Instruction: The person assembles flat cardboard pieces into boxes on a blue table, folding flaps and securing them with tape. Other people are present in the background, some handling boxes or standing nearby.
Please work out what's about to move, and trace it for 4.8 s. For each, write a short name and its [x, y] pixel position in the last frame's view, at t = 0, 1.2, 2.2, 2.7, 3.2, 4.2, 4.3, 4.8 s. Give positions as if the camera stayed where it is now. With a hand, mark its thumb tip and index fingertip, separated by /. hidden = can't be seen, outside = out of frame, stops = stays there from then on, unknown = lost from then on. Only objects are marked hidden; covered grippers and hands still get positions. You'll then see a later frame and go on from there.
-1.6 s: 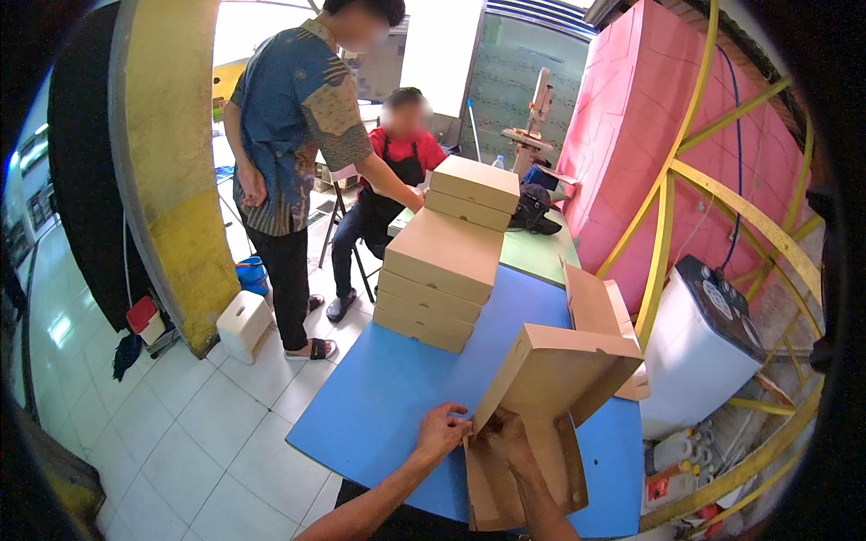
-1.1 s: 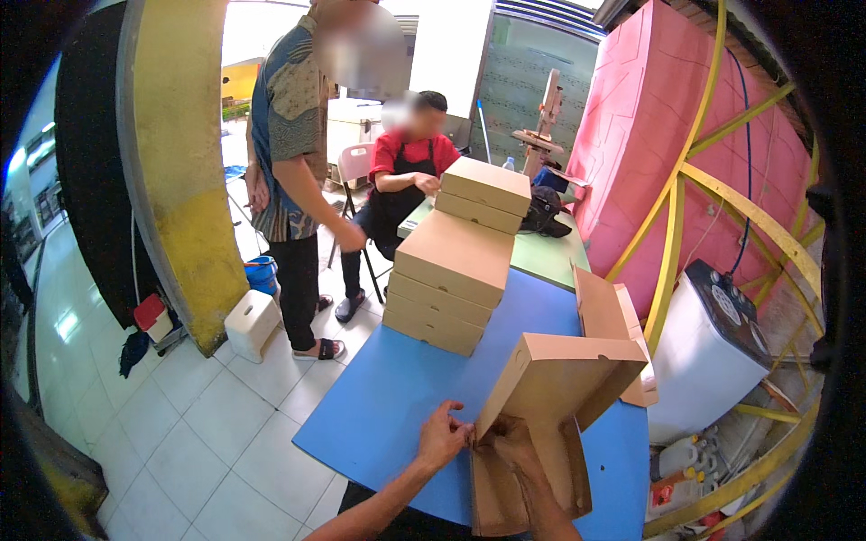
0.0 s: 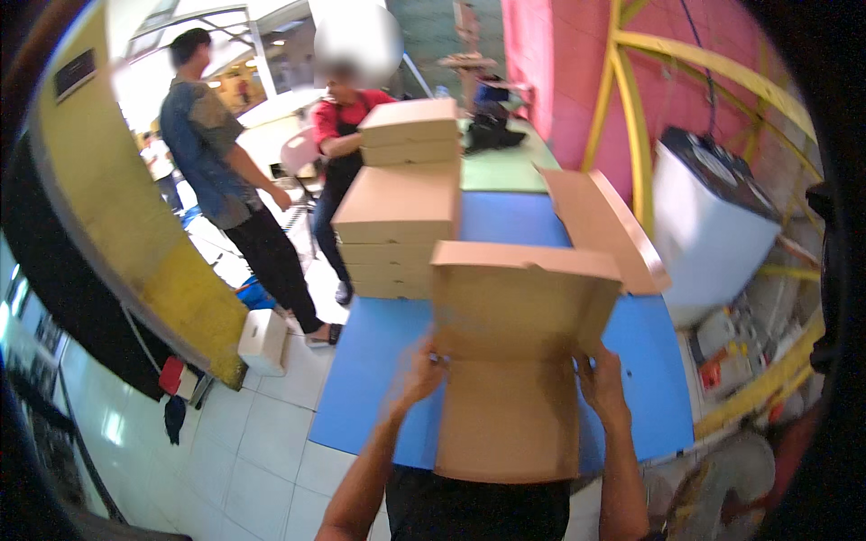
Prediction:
brown cardboard box: [514, 358] [458, 359] [460, 365] [412, 198] [388, 189] stops
flat cardboard box blank: [605, 227] [605, 227] [605, 227] [605, 227] [605, 227] [602, 228] [603, 231] [601, 186]
left hand: [438, 358]/[439, 331] [408, 405]/[396, 377] [417, 397]/[395, 388] [382, 410]/[375, 409] [375, 414]/[373, 415] stops
right hand: [575, 358]/[576, 339] [506, 425]/[518, 397] [518, 410]/[507, 398] [488, 243]/[471, 210] [431, 220]/[429, 187] [584, 259]/[585, 259] [586, 260]/[585, 257] [638, 183]/[637, 181]

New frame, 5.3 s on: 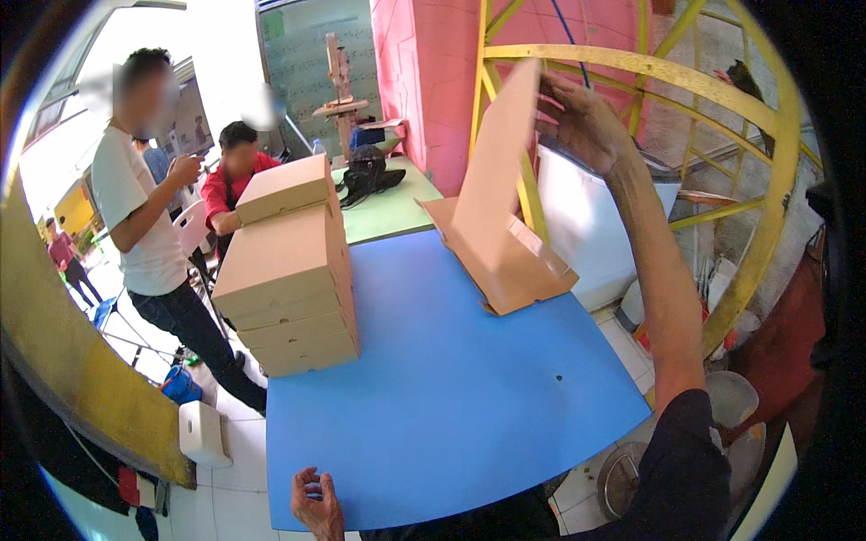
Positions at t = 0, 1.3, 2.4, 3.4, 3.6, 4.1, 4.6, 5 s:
flat cardboard box blank: [495, 169] [433, 380] [537, 442] [521, 465] [522, 458] [442, 495] [317, 415] [436, 425]
left hand: [325, 477]/[316, 472] [342, 377]/[334, 337] [437, 458]/[378, 444] [414, 503]/[398, 477] [398, 535]/[408, 495] outside [151, 457]/[166, 464] [310, 502]/[317, 503]
right hand: [562, 85]/[533, 76] [469, 291]/[472, 204] [442, 432]/[439, 418] [450, 492]/[405, 438] [496, 470]/[468, 469] [594, 340]/[592, 341] [512, 401]/[494, 366] [516, 344]/[508, 329]

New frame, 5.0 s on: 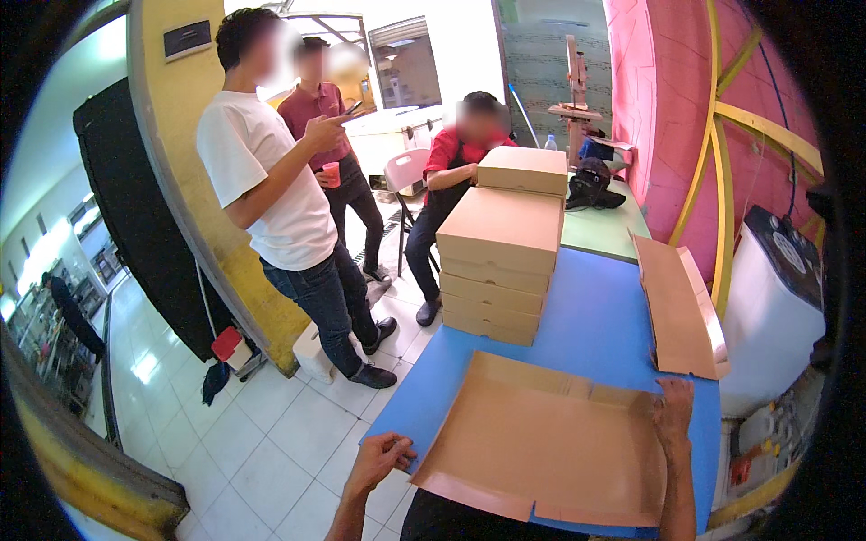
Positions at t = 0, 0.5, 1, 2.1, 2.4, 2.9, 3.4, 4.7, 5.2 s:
flat cardboard box blank: [544, 441] [556, 441] [558, 444] [569, 445] stops
pink plastic cup: [330, 174] [330, 174] [330, 174] [363, 244] [364, 251] [341, 264] [440, 304] [688, 540] outside
left hand: [408, 441]/[411, 446] [408, 421]/[408, 425] [425, 395]/[419, 397] [452, 357]/[444, 359] [449, 357]/[443, 359] [447, 357]/[442, 358] [440, 357]/[434, 360] [413, 346]/[402, 351] [409, 344]/[399, 333]
right hand: [658, 401]/[659, 384] [617, 426]/[616, 404] [507, 398]/[502, 381] [385, 266]/[422, 228] [381, 266]/[413, 225] [364, 288]/[405, 231] [422, 439]/[493, 304] unknown

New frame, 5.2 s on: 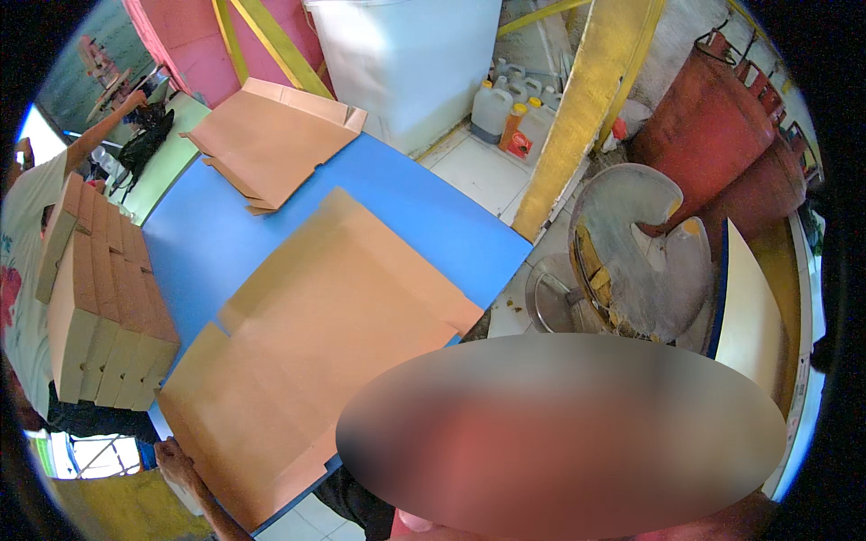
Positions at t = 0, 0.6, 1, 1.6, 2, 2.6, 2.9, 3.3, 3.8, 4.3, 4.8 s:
flat cardboard box blank: [309, 349] [309, 349] [309, 349] [309, 349] [309, 349] [309, 349] [309, 349] [309, 349] [285, 355] [174, 461] [116, 540]
pink plastic cup: [453, 480] [587, 381] [641, 323] [523, 230] [524, 216] [527, 219] [517, 217] stops
left hand: [169, 439]/[160, 441] [167, 433]/[162, 439] [165, 430]/[163, 438] [166, 445]/[169, 455] [166, 443]/[171, 456] [176, 439]/[180, 446] [178, 428]/[182, 437] [199, 469]/[212, 471] [254, 496]/[241, 491] outside unknown
right hand: outside/[644, 462] [506, 539]/[653, 333] [515, 481]/[639, 254] [492, 252]/[543, 209] [494, 236]/[557, 206] [495, 251]/[546, 223] [514, 242]/[554, 222] [447, 462]/[424, 453] [422, 416]/[418, 381] [285, 418]/[230, 405] unknown

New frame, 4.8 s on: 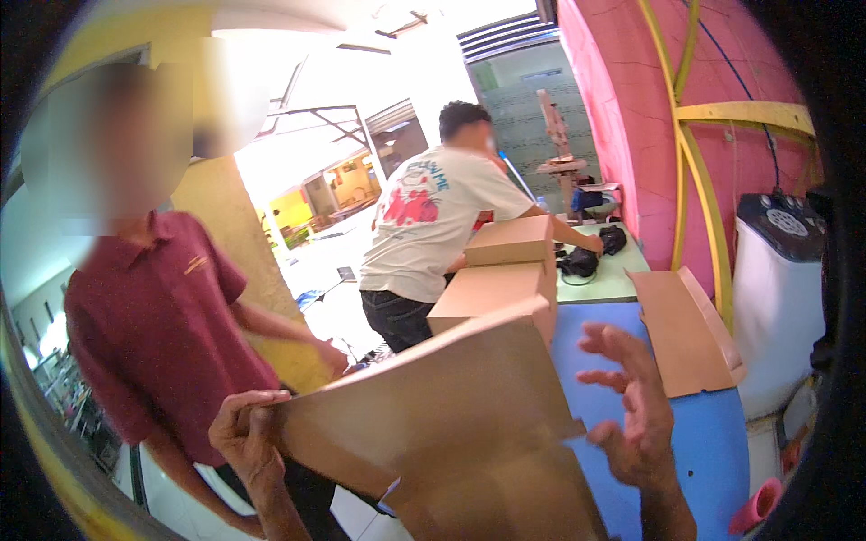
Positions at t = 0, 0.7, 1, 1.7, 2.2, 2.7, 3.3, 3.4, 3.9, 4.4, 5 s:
flat cardboard box blank: [453, 440] [460, 497] [459, 487] [532, 479] [517, 451] [505, 441] [521, 442] [519, 440] [507, 430] [451, 436] [464, 444]
left hand: [262, 400]/[264, 398] [303, 429]/[307, 420] [359, 432]/[365, 415] [331, 450]/[423, 453] [399, 353]/[388, 340] [378, 341]/[388, 360] [385, 369]/[386, 374] [383, 371]/[387, 379] [406, 407]/[401, 412] [341, 405]/[363, 400] [364, 443]/[380, 460]
right hand: [590, 439]/[606, 325] [619, 463]/[587, 447] [621, 539]/[602, 483] [686, 373]/[671, 372] [644, 412]/[636, 386] [631, 407]/[615, 363] [606, 374]/[601, 371] [609, 370]/[603, 373] [624, 353]/[605, 356] [560, 405]/[541, 397] [556, 400]/[550, 412]

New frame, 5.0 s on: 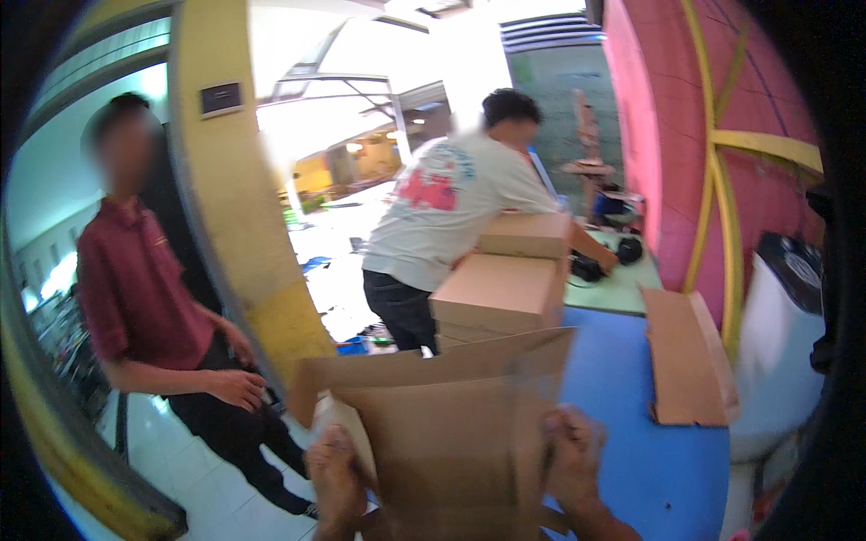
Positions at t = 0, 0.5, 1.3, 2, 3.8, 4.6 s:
flat cardboard box blank: [447, 440] [439, 429] [439, 412] [448, 396] [419, 398] [391, 361]
left hand: [341, 426]/[356, 446] [348, 431]/[374, 436] [371, 448]/[372, 448] [385, 448]/[360, 463] [341, 433]/[352, 437] [329, 440]/[339, 435]
right hand: [548, 414]/[540, 424] [536, 420]/[531, 428] [536, 443]/[556, 443] [536, 441]/[550, 427] [485, 426]/[477, 427] [474, 417]/[457, 419]

